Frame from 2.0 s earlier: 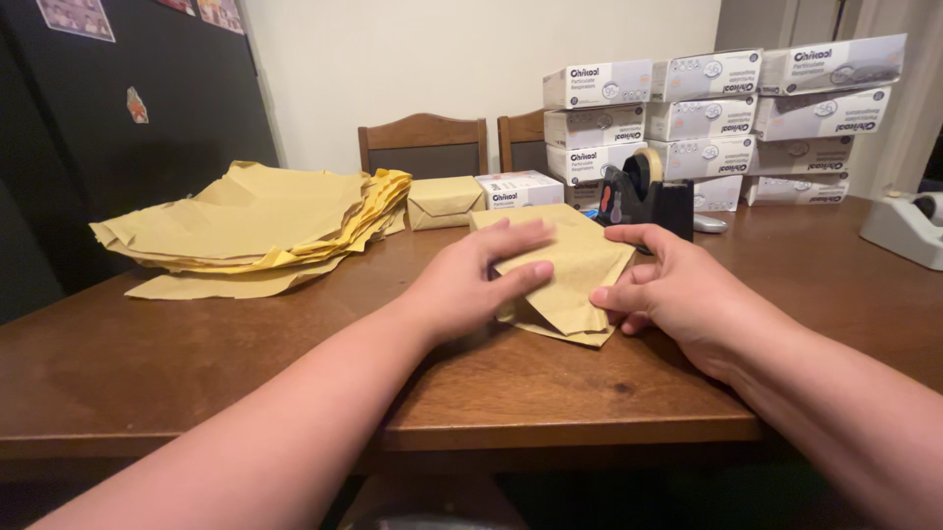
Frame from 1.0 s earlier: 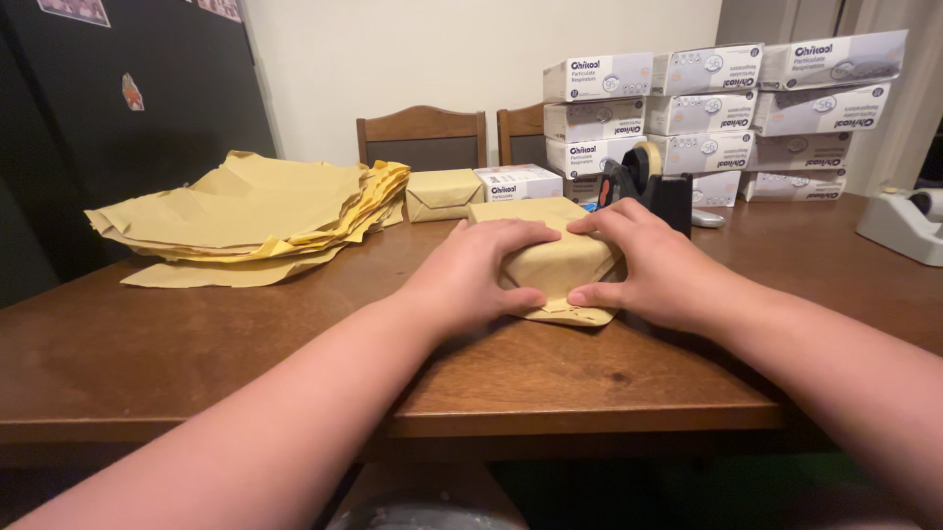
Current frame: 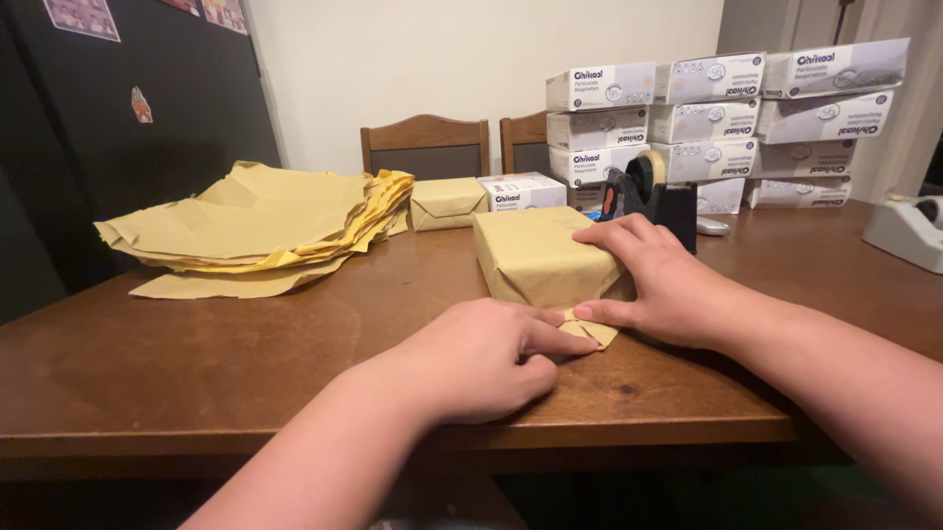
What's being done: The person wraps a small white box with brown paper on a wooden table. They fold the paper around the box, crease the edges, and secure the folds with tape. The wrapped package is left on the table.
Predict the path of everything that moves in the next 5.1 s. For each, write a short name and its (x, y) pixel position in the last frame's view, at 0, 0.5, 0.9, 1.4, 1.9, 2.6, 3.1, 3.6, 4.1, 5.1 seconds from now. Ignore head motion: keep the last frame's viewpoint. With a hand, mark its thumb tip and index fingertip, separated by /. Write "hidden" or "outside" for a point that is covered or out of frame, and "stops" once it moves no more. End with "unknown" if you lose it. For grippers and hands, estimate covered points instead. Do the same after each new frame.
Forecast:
left hand: (544, 368)/(589, 347) (565, 343)/(573, 340) (572, 345)/(565, 342) (579, 346)/(562, 341) (579, 350)/(562, 343) (585, 326)/(575, 325) (582, 333)/(564, 335) (573, 322)/(555, 328) (571, 320)/(556, 326) (574, 318)/(552, 319)
right hand: (584, 315)/(577, 237) (598, 287)/(598, 216) (608, 332)/(595, 316) (602, 341)/(593, 329) (603, 340)/(598, 326) (595, 323)/(600, 321) (594, 322)/(609, 326) (589, 322)/(613, 324) (589, 326)/(613, 322) (582, 320)/(626, 321)

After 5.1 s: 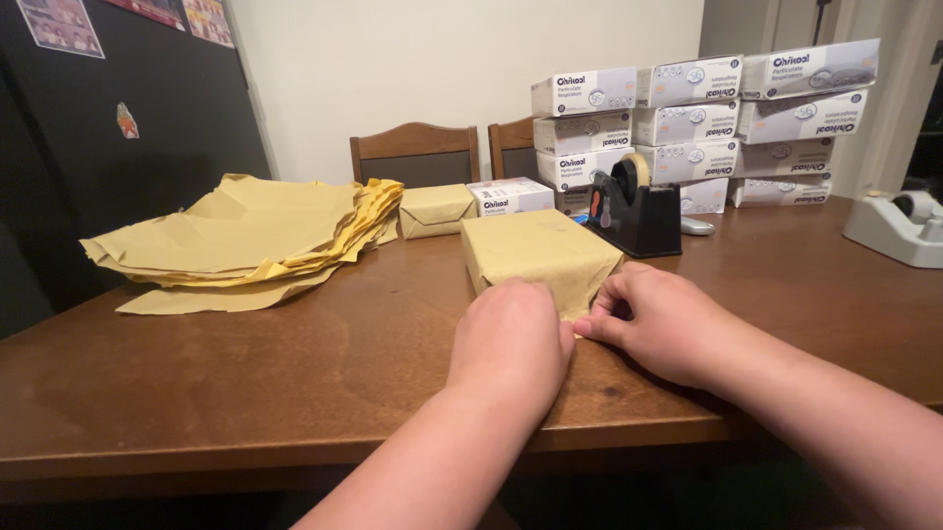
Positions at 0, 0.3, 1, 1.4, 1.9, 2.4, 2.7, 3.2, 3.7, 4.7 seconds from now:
left hand: (563, 325)/(543, 328) (559, 330)/(556, 330) (563, 347)/(554, 353) (539, 249)/(523, 238) (546, 267)/(532, 262) (549, 268)/(528, 253) (549, 271)/(524, 252) (532, 299)/(528, 258) (530, 308)/(529, 254) (530, 307)/(531, 253)
right hand: (572, 327)/(615, 327) (575, 327)/(613, 327) (588, 332)/(597, 330) (616, 232)/(598, 238) (557, 222)/(536, 234) (533, 209)/(519, 227) (551, 211)/(538, 235) (575, 302)/(562, 244) (579, 278)/(570, 244) (573, 301)/(572, 243)

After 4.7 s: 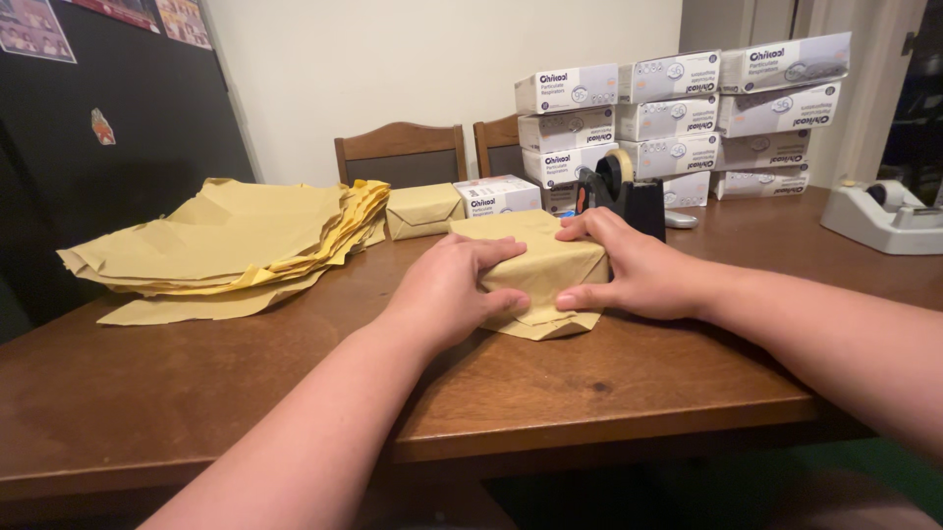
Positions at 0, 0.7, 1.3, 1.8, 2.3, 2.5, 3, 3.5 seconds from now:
box wrapped in brown paper: (536, 264) (531, 260) (530, 261) (525, 261) (640, 275) (625, 278) (555, 293) (517, 279)
left hand: (521, 305)/(520, 248) (500, 320)/(492, 241) (535, 340)/(437, 243) (535, 311)/(424, 221) (574, 241)/(564, 232) (482, 226)/(497, 185) (428, 280)/(465, 221) (506, 356)/(520, 291)
right hand: (565, 297)/(562, 237) (565, 304)/(560, 235) (567, 327)/(604, 213) (563, 315)/(620, 223) (688, 166)/(694, 174) (612, 234)/(628, 224) (629, 284)/(581, 269) (624, 290)/(607, 277)

